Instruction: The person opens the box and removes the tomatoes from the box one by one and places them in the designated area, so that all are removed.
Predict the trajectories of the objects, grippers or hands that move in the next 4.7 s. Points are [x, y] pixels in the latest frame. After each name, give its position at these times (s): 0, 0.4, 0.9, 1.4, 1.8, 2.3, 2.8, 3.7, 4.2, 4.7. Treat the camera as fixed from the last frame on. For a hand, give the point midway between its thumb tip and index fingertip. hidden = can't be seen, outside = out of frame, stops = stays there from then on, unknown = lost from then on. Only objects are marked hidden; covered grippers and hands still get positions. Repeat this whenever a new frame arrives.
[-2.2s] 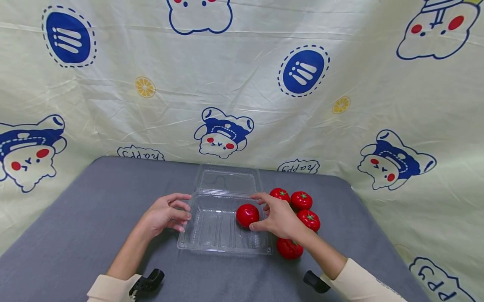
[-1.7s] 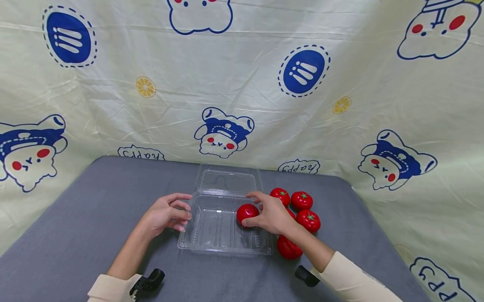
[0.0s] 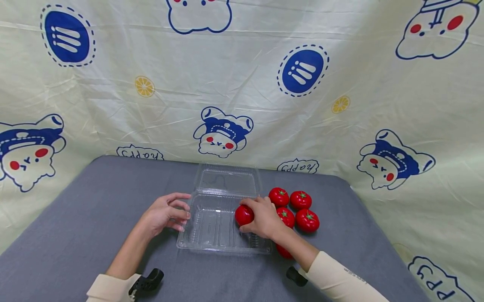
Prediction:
red tomato: [245, 216] [245, 216] [245, 216] [244, 212] [243, 208] [244, 205] [247, 206] [250, 207] [252, 207] [255, 206]
right hand: [249, 215] [249, 216] [249, 216] [249, 212] [249, 207] [250, 205] [253, 205] [252, 206] [258, 205] [261, 204]

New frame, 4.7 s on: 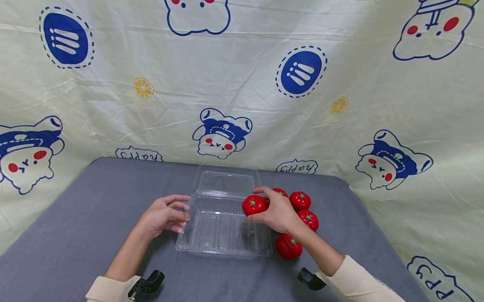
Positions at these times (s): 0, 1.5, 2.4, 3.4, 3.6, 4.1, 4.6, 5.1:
red tomato: [254, 206] [286, 210] [311, 228] [314, 242] stops
right hand: [260, 204] [291, 208] [314, 228] [317, 242] stops

